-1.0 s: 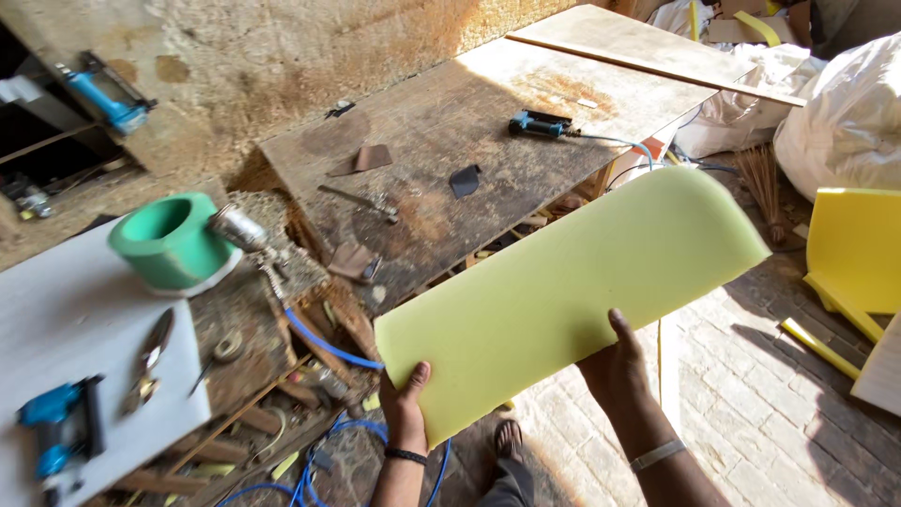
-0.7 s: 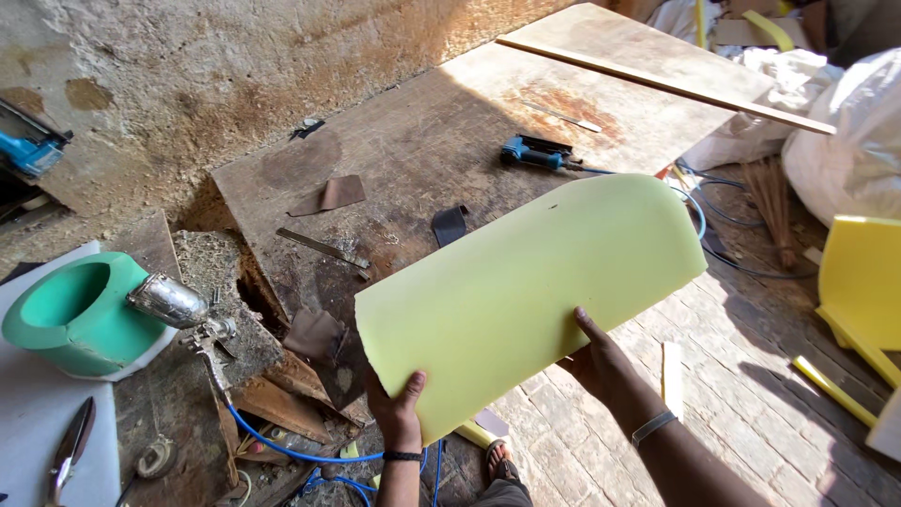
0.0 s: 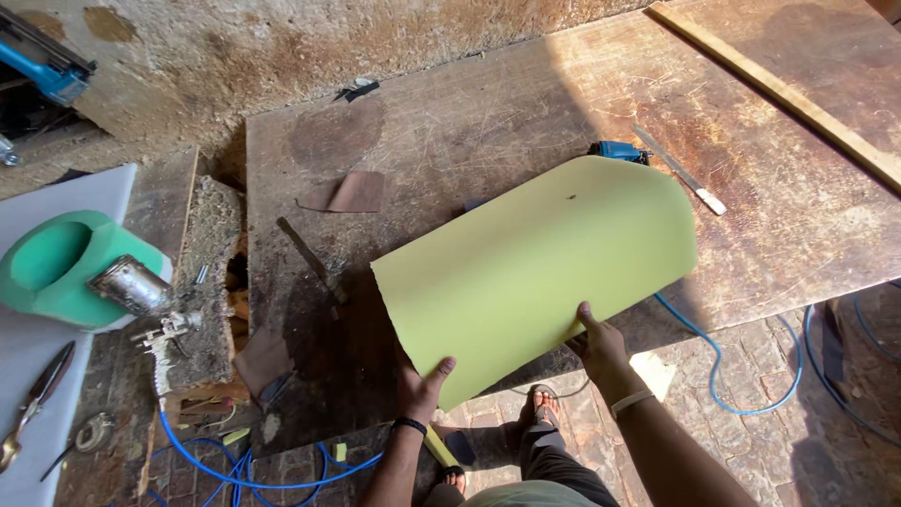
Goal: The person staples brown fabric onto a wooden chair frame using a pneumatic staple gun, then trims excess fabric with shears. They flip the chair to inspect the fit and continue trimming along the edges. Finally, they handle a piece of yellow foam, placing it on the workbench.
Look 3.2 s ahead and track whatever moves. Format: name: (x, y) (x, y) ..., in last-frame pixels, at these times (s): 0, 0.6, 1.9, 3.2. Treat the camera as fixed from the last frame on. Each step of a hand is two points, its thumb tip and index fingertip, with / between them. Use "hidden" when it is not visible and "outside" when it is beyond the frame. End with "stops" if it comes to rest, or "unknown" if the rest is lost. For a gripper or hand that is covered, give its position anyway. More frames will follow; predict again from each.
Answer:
yellow foam-covered panel: (532, 275) (512, 266) (518, 281) (496, 246)
long flat metal blade: (311, 259) (311, 259) (304, 259) (434, 342)
left hand: (452, 357)/(434, 338) (417, 345)/(394, 330) (359, 282)/(332, 292) (381, 355)/(339, 342)
right hand: (584, 300)/(571, 310) (558, 204)/(562, 183) (659, 385)/(643, 395) (505, 392)/(493, 406)

